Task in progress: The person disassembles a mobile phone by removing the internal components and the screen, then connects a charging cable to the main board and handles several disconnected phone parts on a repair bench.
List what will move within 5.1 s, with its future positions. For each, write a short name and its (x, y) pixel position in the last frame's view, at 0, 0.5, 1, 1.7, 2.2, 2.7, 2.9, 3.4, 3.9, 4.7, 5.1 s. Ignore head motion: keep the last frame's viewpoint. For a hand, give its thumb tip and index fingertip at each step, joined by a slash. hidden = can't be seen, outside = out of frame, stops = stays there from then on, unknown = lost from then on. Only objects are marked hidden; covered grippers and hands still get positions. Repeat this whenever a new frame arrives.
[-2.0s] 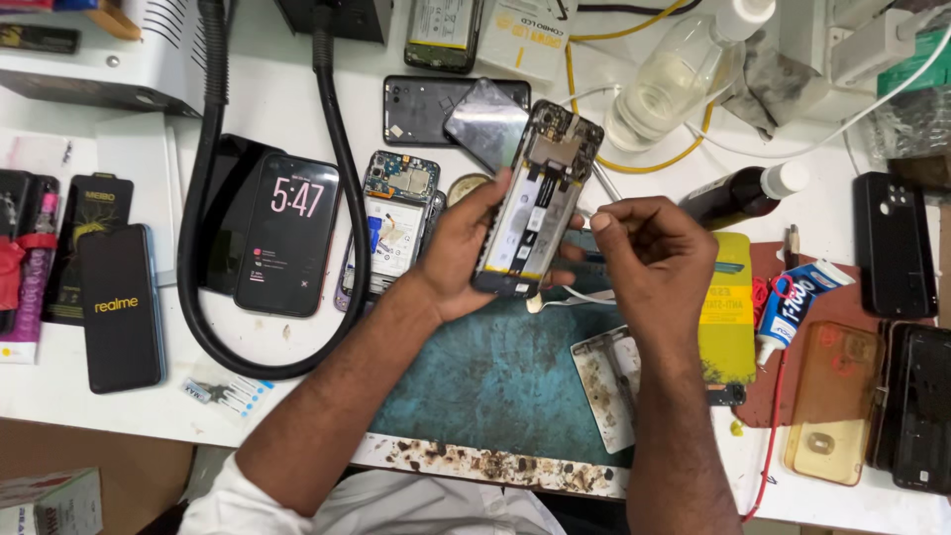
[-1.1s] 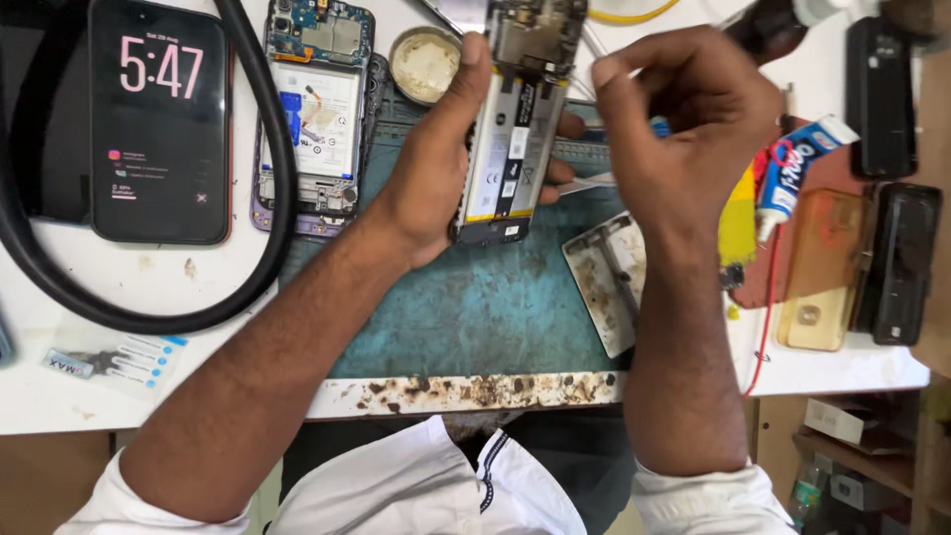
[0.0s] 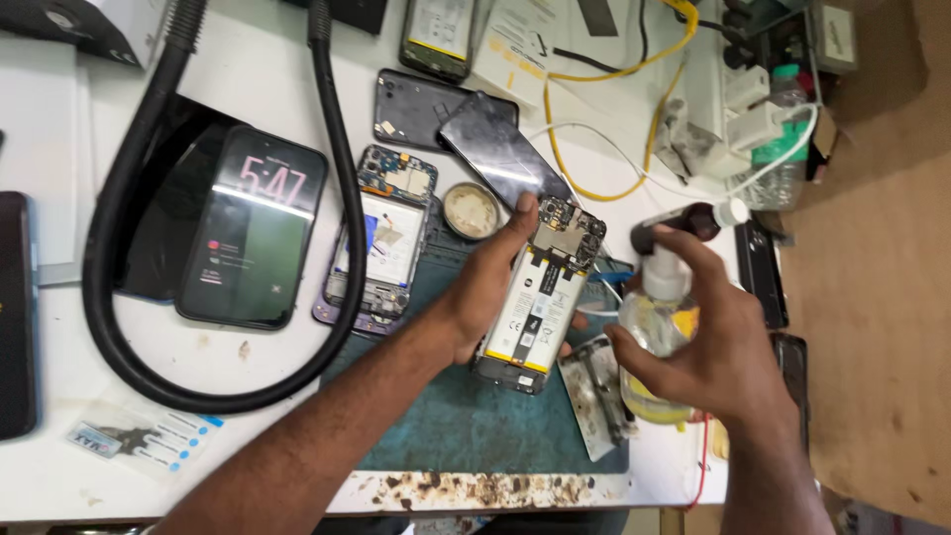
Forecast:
opened black phone with exposed battery and board: (542, 294) (543, 298) (535, 297) (539, 293) (556, 301) (537, 295) (533, 291) (516, 295) (515, 300) (522, 298) (525, 297)
clear plastic bottle with white cap: (657, 342) (658, 352) (651, 358) (686, 307) (584, 172) stops
left hand: (523, 201)/(587, 261) (524, 199)/(589, 266) (517, 196)/(585, 269) (518, 196)/(579, 251) (542, 203)/(587, 238) (522, 208)/(565, 236) (520, 207)/(566, 246) (497, 220)/(548, 267) (502, 236)/(544, 282) (523, 237)/(548, 284) (532, 245)/(553, 299)
right hand: (618, 336)/(665, 234) (617, 348)/(640, 245) (614, 353)/(623, 262) (685, 275)/(742, 194) unknown

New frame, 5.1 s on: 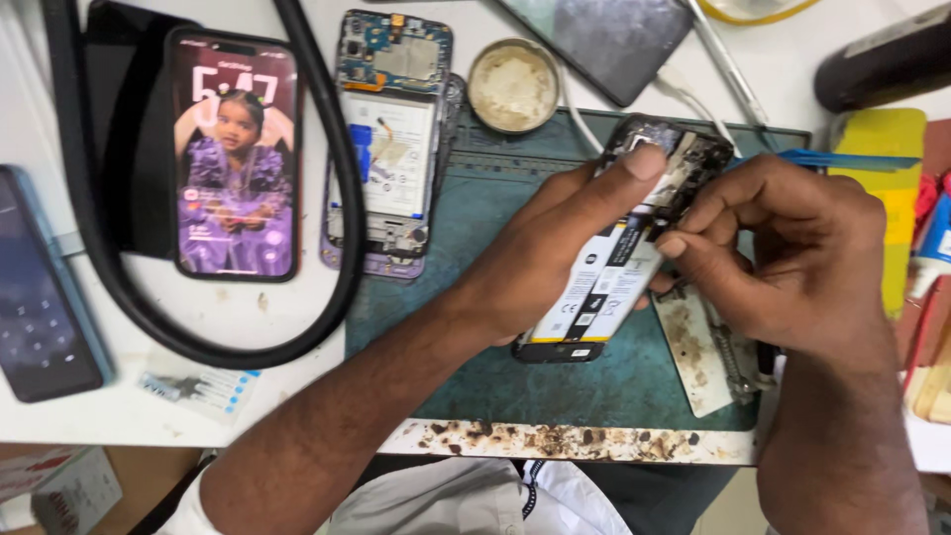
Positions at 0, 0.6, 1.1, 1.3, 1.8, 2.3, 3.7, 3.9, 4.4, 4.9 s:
opened black phone with exposed battery and board: (621, 242) (624, 240) (617, 238) (607, 230) (572, 244) (560, 237) (554, 229) (558, 223) (567, 244) (586, 243)
blue cleaning brush: (844, 159) (844, 159) (844, 159) (844, 159) (844, 159) (844, 159) (844, 159) (844, 159) (787, 148) (730, 225)
left hand: (635, 157)/(681, 237) (606, 136)/(686, 201) (590, 131)/(676, 203) (578, 119)/(665, 177) (604, 166)/(640, 181) (506, 108)/(630, 164) (501, 89)/(616, 148) (522, 89)/(621, 145) (609, 220)/(622, 200) (633, 237)/(637, 219)
right hand: (674, 235)/(693, 225) (703, 222)/(728, 213) (690, 216)/(725, 208) (712, 190)/(749, 186) outside outside unknown

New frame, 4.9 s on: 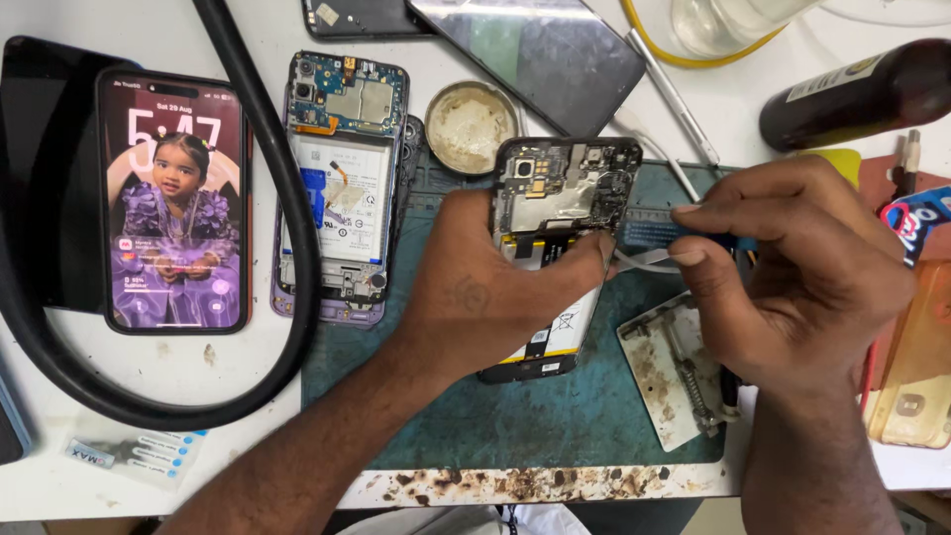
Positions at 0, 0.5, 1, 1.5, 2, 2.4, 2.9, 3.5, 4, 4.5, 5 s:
opened black phone with exposed battery and board: (556, 259) (564, 260) (577, 280) (565, 289) (573, 285) (575, 289) (578, 253) (612, 273) (638, 289) (647, 301) (589, 274)
blue cleaning brush: (698, 235) (712, 229) (696, 214) (605, 277) (687, 215) (602, 268) (837, 303) (774, 324) (796, 345) (779, 332) (783, 385)
left hand: (603, 252)/(607, 232) (609, 270)/(615, 238) (606, 307)/(610, 267) (610, 312)/(621, 266) (612, 315)/(626, 266) (614, 307)/(624, 270) (618, 300)/(625, 244) (539, 343)/(615, 154) (577, 396)/(649, 183) (579, 390)/(664, 196) (613, 302)/(617, 171)
right hand: (670, 231)/(698, 214) (678, 225)/(705, 209) (675, 236)/(685, 237) (670, 230)/(682, 227) (667, 242)/(678, 231) (634, 258)/(654, 241) (678, 277)/(708, 248) (612, 286)/(630, 264) (623, 310)/(643, 293) (624, 314)/(642, 306) (632, 372)/(648, 345)

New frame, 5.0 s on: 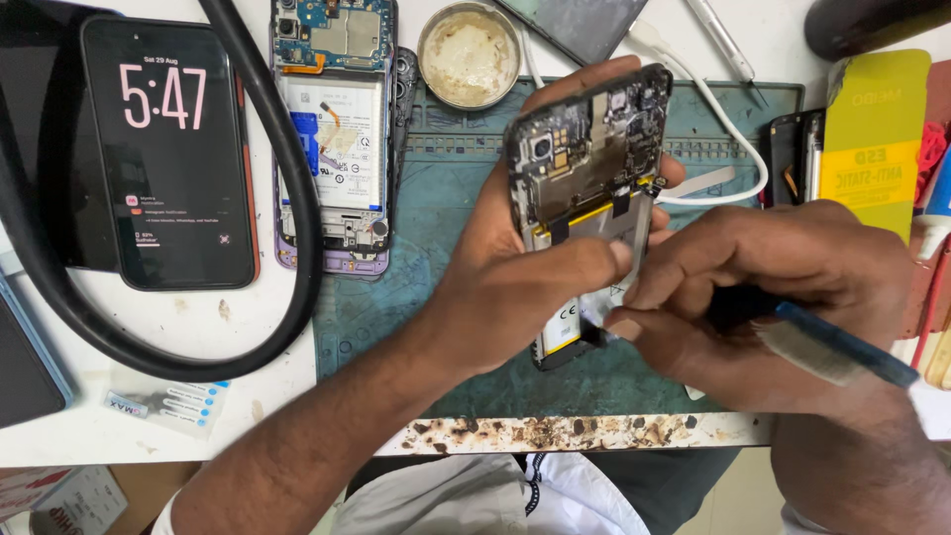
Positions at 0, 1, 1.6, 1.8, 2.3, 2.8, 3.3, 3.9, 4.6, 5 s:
opened black phone with exposed battery and board: (588, 215) (622, 223) (628, 222) (617, 220) (608, 227) (589, 214) (601, 217) (606, 229) (581, 240) (591, 269)
blue cleaning brush: (817, 330) (687, 219) (695, 211) (670, 230) (723, 197) (719, 182) (732, 180) (744, 168) (711, 191) (793, 91)
left hand: (614, 245)/(620, 95) (624, 292)/(688, 104) (625, 289)/(712, 99) (625, 276)/(703, 102) (631, 295)/(693, 107) (607, 277)/(672, 98) (600, 270)/(679, 101) (603, 272)/(685, 93) (610, 267)/(666, 81) (609, 295)/(676, 104)
right hand: (642, 322)/(658, 291) (657, 247)/(793, 121) (659, 246)/(817, 104) (653, 241)/(820, 107) (690, 212)/(866, 87) (660, 231)/(791, 123) (647, 233)/(797, 129) (700, 195)/(855, 104) (678, 208)/(771, 158) (768, 128)/(864, 61)

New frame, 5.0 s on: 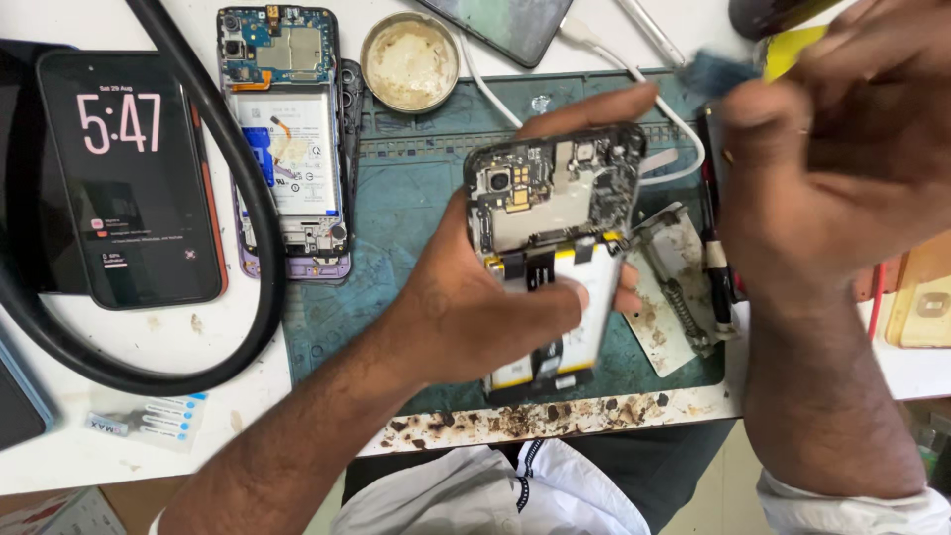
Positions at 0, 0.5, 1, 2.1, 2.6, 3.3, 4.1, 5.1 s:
opened black phone with exposed battery and board: (550, 265) (557, 259) (528, 237) (533, 131) (565, 132) (563, 147) (559, 145) (566, 135)
blue cleaning brush: (731, 77) (857, 159) (613, 258) (716, 206) (623, 222) (611, 232) (655, 190) (779, 98)
left hand: (568, 289)/(620, 96) (576, 301)/(621, 109) (489, 131)/(522, 92) (548, 181)/(519, 45) (563, 195)/(548, 72) (555, 204)/(539, 63) (569, 194)/(528, 74) (569, 203)/(519, 34)
right hand: (710, 115)/(795, 45) (742, 184)/(764, 91) (541, 244)/(549, 171) (662, 237)/(673, 136) (595, 223)/(693, 171) (590, 226)/(680, 186) (616, 217)/(706, 167) (746, 93)/(759, 51)

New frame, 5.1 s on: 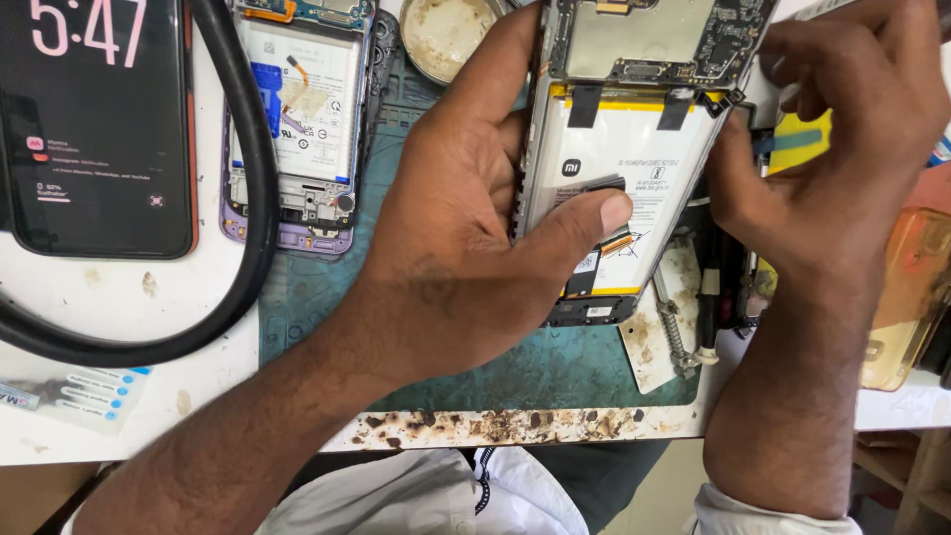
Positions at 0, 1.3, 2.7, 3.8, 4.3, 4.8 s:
opened black phone with exposed battery and board: (627, 134) (659, 176) (669, 175) (703, 92) (676, 100) (669, 95)
left hand: (618, 203)/(597, 21) (626, 252)/(666, 112) (607, 244)/(674, 83) (577, 121)/outside (564, 125)/(572, 17) (624, 116)/outside
right hand: (756, 132)/(778, 94) (638, 189)/(806, 6) (683, 176)/(735, 124) (765, 163)/(818, 129) (737, 169)/(806, 132) (721, 157)/(790, 112)

